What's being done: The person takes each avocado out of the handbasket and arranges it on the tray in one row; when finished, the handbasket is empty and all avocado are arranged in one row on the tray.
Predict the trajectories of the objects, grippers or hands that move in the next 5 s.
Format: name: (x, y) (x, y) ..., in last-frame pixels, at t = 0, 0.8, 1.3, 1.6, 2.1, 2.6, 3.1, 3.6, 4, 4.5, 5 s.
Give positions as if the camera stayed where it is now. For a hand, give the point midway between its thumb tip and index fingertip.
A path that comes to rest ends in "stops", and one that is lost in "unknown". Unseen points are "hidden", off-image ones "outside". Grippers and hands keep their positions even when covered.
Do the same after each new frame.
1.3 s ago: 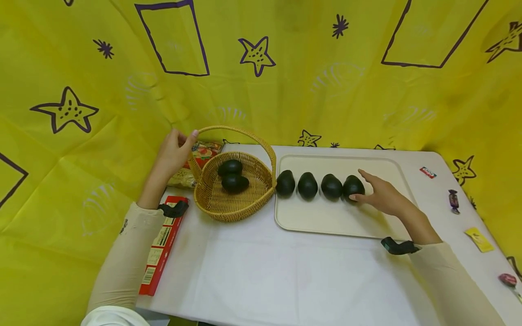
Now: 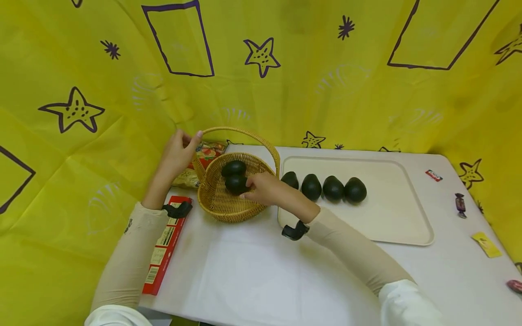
dark green avocado: (237, 185) (233, 186) (232, 186) (232, 185) (236, 187) (243, 187) (244, 187) (246, 187) stops
right hand: (247, 192) (232, 185) (231, 183) (231, 181) (238, 188) (247, 192) (249, 190) (250, 190) stops

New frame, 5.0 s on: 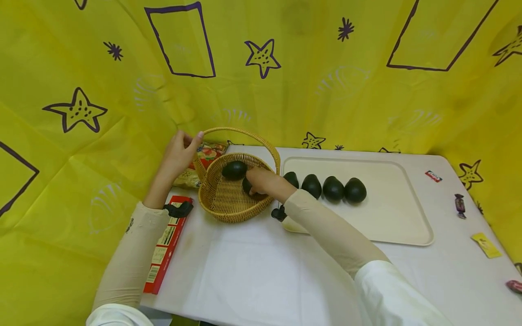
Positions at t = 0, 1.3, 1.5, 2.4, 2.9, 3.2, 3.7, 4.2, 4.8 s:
dark green avocado: (250, 187) (289, 186) (310, 184) (384, 189) (380, 194) (378, 193) (381, 193) (386, 193) (379, 193)
right hand: (254, 190) (296, 186) (318, 183) (391, 188) (387, 192) (385, 192) (387, 193) (393, 194) (386, 195)

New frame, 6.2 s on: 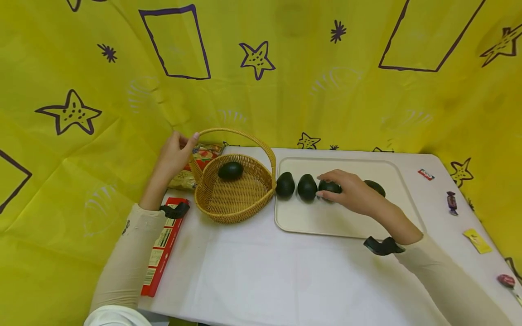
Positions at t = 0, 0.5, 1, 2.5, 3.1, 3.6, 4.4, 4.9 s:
dark green avocado: (231, 171) (231, 171) (227, 171) (236, 176) (240, 179) (244, 181) (247, 183) (246, 184)
right hand: (323, 188) (248, 196) (225, 178) (235, 171) (240, 174) (246, 182) stops

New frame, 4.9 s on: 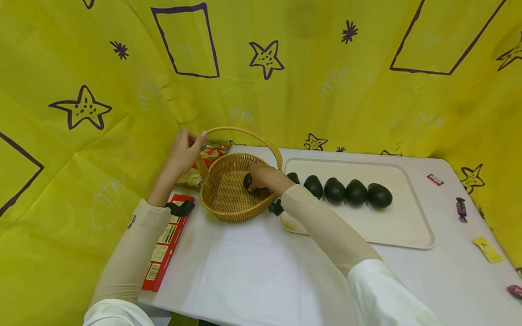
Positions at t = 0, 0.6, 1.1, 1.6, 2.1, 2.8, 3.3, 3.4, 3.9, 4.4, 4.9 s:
dark green avocado: (251, 184) (253, 184) (247, 180) (246, 187) (310, 198) (405, 188) (407, 197) (407, 196) (402, 195) (402, 195) (409, 197)
right hand: (254, 184) (255, 183) (249, 182) (249, 187) (317, 200) (412, 190) (416, 195) (414, 194) (405, 194) (409, 194) (415, 194)

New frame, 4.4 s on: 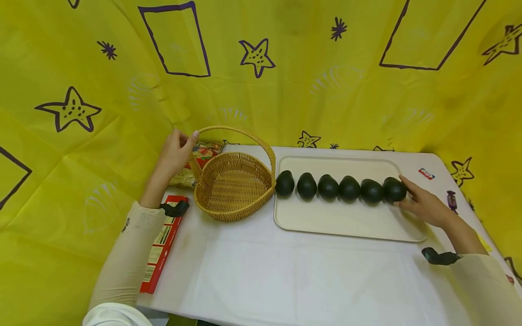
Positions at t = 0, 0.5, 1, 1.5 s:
dark green avocado: (394, 190) (401, 192) (405, 191) (395, 190)
right hand: (401, 189) (406, 189) (412, 190) (402, 190)

